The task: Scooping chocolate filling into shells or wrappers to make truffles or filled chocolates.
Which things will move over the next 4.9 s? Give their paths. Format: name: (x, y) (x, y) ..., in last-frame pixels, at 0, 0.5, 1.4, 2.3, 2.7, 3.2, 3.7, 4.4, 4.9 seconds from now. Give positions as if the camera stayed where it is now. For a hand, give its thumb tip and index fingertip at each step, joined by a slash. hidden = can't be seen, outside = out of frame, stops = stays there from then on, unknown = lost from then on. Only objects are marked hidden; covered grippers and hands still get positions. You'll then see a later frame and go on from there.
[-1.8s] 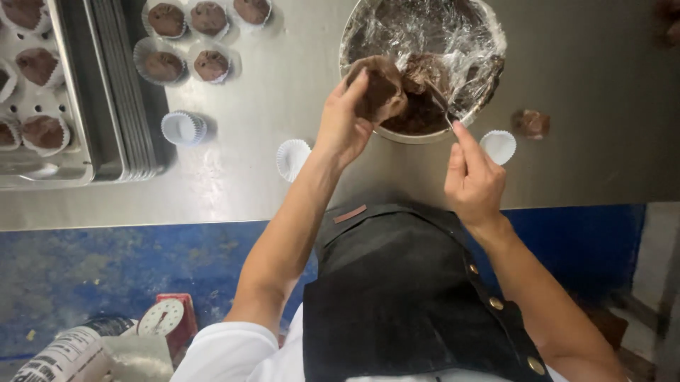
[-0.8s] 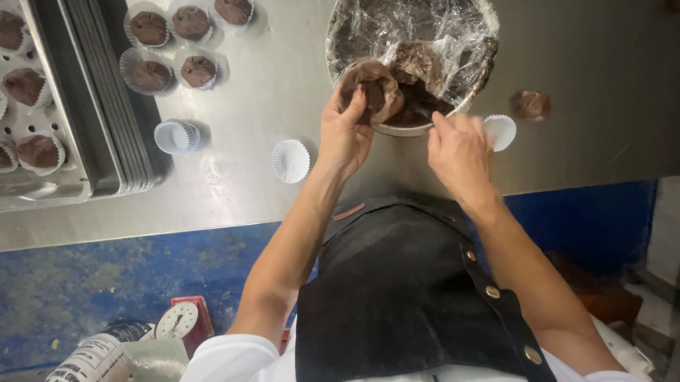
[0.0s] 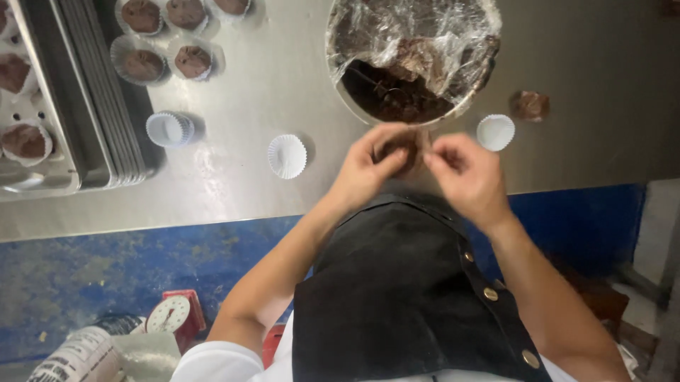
brown dough wrapper: (402, 151) (403, 163) (403, 158) (400, 158) (407, 160) (405, 160) (398, 150) (336, 141) (319, 140)
left hand: (404, 154)/(411, 129) (406, 168)/(417, 146) (387, 138)/(412, 132) (353, 165)/(402, 132) (378, 142)/(421, 139) (381, 128)/(426, 137) (356, 117)/(414, 125) (297, 123)/(341, 121) (282, 123)/(323, 119)
right hand: (427, 160)/(430, 150) (423, 175)/(427, 158) (415, 170)/(423, 157) (422, 163)/(421, 150) (426, 168)/(429, 146) (419, 165)/(421, 147) (417, 152)/(419, 143) (376, 118)/(372, 107) (368, 81)/(371, 77)

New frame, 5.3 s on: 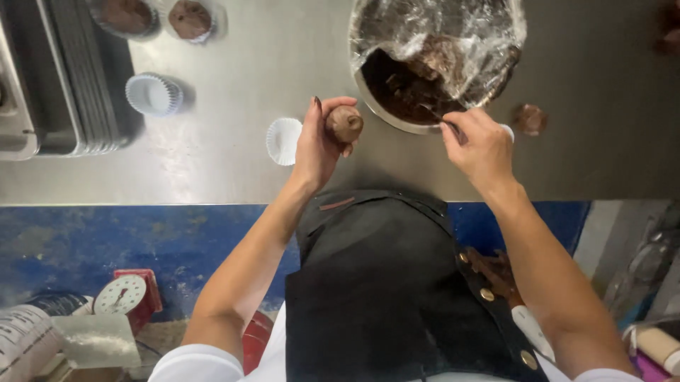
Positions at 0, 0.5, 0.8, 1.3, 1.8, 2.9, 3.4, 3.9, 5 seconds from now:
brown dough wrapper: (344, 124) (360, 134) (369, 138) (368, 144) (375, 141) (270, 147) (247, 21) (254, 17) (254, 17)
brown dough wrapper: (530, 119) (530, 119) (530, 119) (530, 119) (530, 119) (530, 119) (530, 119) (530, 119) (392, 149)
white paper cup liner: (285, 141) (285, 141) (285, 141) (285, 141) (285, 141) (280, 136) (248, 22) (254, 18) (254, 18)
left hand: (311, 99)/(351, 103) (326, 106)/(369, 114) (336, 108)/(379, 118) (336, 115)/(378, 125) (340, 106)/(388, 120) (241, 150)/(258, 140) (233, 127)/(262, 113) (230, 129)/(248, 117) (358, 74)/(439, 34)
right hand: (443, 125)/(447, 119) (459, 157)/(462, 145) (464, 161)/(469, 147) (451, 140)/(453, 136) (439, 212)/(431, 198) (283, 155)/(257, 143) (235, 44)/outside (344, 162)/(342, 142) (413, 123)/(448, 70)

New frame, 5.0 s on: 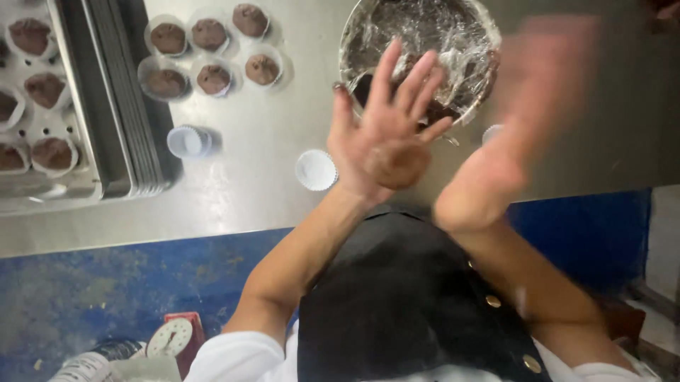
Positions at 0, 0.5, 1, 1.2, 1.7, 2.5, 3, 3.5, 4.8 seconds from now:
brown dough wrapper: (398, 162) (396, 151) (394, 138) (425, 110) (391, 122) (366, 163) (363, 136) (358, 152) (324, 102)
metal spoon: hidden hidden hidden hidden hidden (432, 113) (425, 107) hidden (419, 113)
left hand: (330, 84)/(397, 44) (364, 73)/(401, 33) (316, 64)/(377, 40) (344, 93)/(401, 102) (389, 121)/(408, 114) (368, 168)/(369, 152) (365, 135)/(366, 123) (356, 148)/(356, 133) (297, 86)/(322, 76)
right hand: (387, 120)/(410, 71) (357, 100)/(423, 4) (423, 146)/(431, 122) (421, 139)/(439, 119) (425, 172)/(448, 112) (438, 120)/(445, 125) (432, 116)/(433, 122) (425, 108)/(426, 113) (439, 137)/(432, 120)

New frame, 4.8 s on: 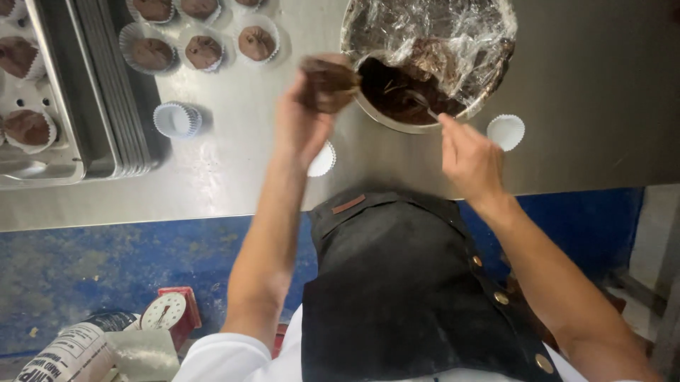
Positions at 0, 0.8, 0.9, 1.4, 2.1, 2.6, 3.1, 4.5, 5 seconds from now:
brown dough wrapper: (327, 85) (331, 122) (347, 119) (374, 97) (378, 110) (406, 124) (418, 143) (419, 147) (413, 147)
metal spoon: (427, 107) (404, 102) (409, 105) (433, 120) (458, 122) (458, 126) stops
left hand: (300, 71)/(327, 61) (321, 110)/(329, 99) (338, 108)/(353, 97) (358, 87)/(376, 76) (364, 103)/(378, 86) (399, 126)/(409, 95) (422, 146)/(434, 119) (408, 148)/(422, 116) (398, 124)/(418, 120)
right hand: (446, 134)/(440, 115) (426, 110)/(418, 101) (430, 121)/(423, 108) (447, 151)/(445, 129) (468, 125)/(471, 109) (438, 139)/(444, 124) (442, 156)/(448, 136) (428, 162)/(431, 140) (423, 160)/(428, 148)

